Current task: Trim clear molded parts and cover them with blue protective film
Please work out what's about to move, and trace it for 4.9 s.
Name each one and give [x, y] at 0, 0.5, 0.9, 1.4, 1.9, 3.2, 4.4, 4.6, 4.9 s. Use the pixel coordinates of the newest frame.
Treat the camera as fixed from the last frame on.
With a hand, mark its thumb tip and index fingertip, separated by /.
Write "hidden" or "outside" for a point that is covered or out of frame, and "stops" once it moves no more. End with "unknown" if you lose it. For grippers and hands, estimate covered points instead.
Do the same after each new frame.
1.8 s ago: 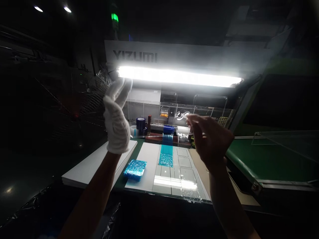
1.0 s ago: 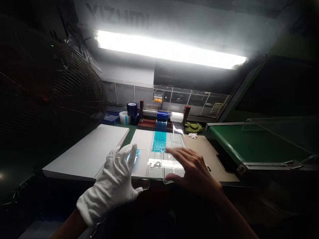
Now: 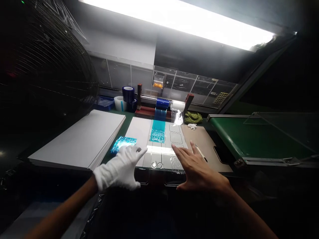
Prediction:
clear molded panel: [142, 169] [159, 158] [166, 152] [169, 147] [163, 167] [188, 180] [194, 180] [181, 168] [175, 169]
clear molded panel: [175, 171] [185, 156] [193, 146] [207, 144] [190, 134] [192, 136] stops
clear plastic runner: [157, 165] [174, 147] [183, 145] [197, 136] [184, 132] stops
slim utility knife: [201, 154] [201, 154] [201, 154] [201, 154] [201, 154] [194, 175] [202, 182] [205, 159] [202, 155]
left hand: [142, 185]/[148, 149] [167, 168]/[163, 139] [168, 154]/[171, 140] [178, 150]/[174, 132] [179, 156]/[171, 152] [200, 190]/[190, 151] [208, 191]/[198, 152] [193, 177]/[183, 146] [170, 149]/[187, 159]
right hand: [175, 188]/[170, 144] [188, 173]/[184, 138] [195, 160]/[189, 130] [208, 152]/[203, 132] [190, 138]/[191, 127] [207, 196]/[201, 175] [210, 192]/[211, 183] [202, 158]/[203, 158] [202, 152]/[200, 148]

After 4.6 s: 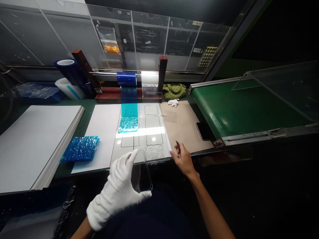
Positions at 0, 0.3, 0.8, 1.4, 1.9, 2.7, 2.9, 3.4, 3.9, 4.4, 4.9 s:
clear molded panel: [142, 173] [135, 174] [147, 160] [153, 137] stops
clear molded panel: [171, 117] [171, 117] [171, 117] [171, 117] [170, 115] [145, 153] [143, 170] [136, 181] [137, 182] [147, 174] [141, 166]
clear plastic runner: [161, 115] [161, 115] [161, 115] [161, 115] [161, 115] [149, 147] [147, 158] [138, 170] [139, 175] [150, 166] [186, 180]
slim utility knife: [178, 147] [180, 138] [182, 138] stops
left hand: [148, 190]/[135, 149] [116, 159]/[148, 160] [131, 146]/[158, 144] [124, 159]/[143, 156] [123, 157]/[142, 151] [155, 171]/[131, 142] [150, 178]/[123, 151] [137, 191]/[135, 163] [141, 192]/[137, 163] [145, 187]/[146, 163] [148, 175]/[140, 146]
right hand: [170, 152]/[174, 149] [178, 137]/[176, 131] [145, 175]/[143, 141] [153, 141]/[150, 126] [163, 117]/[164, 112] [151, 141]/[150, 145] [152, 146]/[148, 153] [137, 165]/[139, 174] [142, 165]/[140, 176] [149, 163]/[149, 170] [186, 177]/[186, 174]

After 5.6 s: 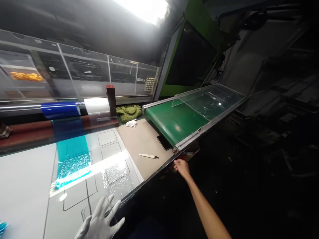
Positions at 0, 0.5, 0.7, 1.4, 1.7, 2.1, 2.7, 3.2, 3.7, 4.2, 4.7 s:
clear molded panel: [97, 216] [76, 223] [103, 208] [143, 226] [142, 229] [144, 231] [146, 227] [144, 215] [114, 191] [117, 185] [112, 153]
slim utility knife: [149, 156] [146, 153] [146, 156] [153, 213] [151, 216] [154, 221] [155, 223] [166, 210] [157, 158] stops
left hand: [85, 209]/[102, 193] [76, 224]/[89, 195] [115, 221]/[100, 179] outside/[152, 185] outside/[151, 188] outside/[155, 190] outside/[159, 190] outside/[146, 178] [126, 192]/[102, 175] [109, 177]/[95, 165] [97, 193]/[58, 198]
right hand: [175, 160]/[175, 162] [144, 151]/[143, 152] [145, 155]/[141, 159] outside/[151, 226] outside/[147, 229] outside/[143, 234] outside outside/[167, 221] [153, 160]/[150, 155] [117, 194]/[115, 166] [121, 158]/[115, 142]

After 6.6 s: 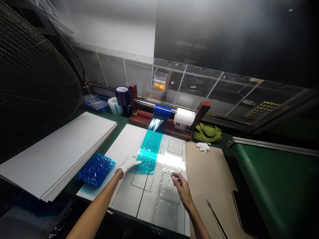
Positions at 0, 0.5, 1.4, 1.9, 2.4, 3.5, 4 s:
slim utility knife: [216, 218] [216, 218] [216, 218] [216, 218] [216, 218] [173, 194] [196, 207]
blue film-covered panel: hidden [137, 179] outside [129, 223] [122, 226] stops
right hand: [173, 176]/[171, 175] [143, 213]/[143, 225] outside outside [178, 236]/[176, 234] [164, 192]/[162, 197] [186, 204]/[184, 208]

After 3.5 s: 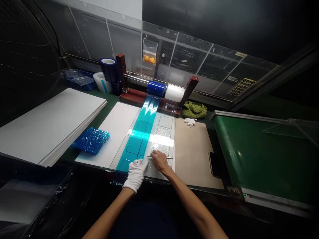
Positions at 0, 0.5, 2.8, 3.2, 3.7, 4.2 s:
slim utility knife: [162, 157] [180, 164] [187, 182] [179, 150] [167, 141] [186, 152]
left hand: [147, 169]/[146, 161] [148, 180]/[148, 166] [128, 126]/[126, 124] [154, 150]/[155, 143] [154, 148]/[154, 142] [152, 152]/[153, 146]
right hand: [154, 154]/[153, 158] [173, 161]/[171, 164] [180, 175]/[179, 175] [170, 144]/[168, 145] [162, 137]/[160, 141] [180, 145]/[177, 146]

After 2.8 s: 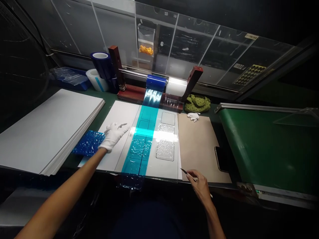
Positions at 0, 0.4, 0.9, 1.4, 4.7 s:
slim utility knife: [194, 179] [184, 145] [173, 136] [192, 146] [190, 164]
left hand: [129, 127]/[126, 125] [159, 150]/[159, 142] [158, 147]/[157, 141] [157, 152]/[157, 145] [141, 114]/[140, 114]
right hand: [188, 174]/[186, 173] [175, 142]/[173, 143] [166, 135]/[164, 139] [185, 143]/[182, 143] [188, 164]/[187, 164]

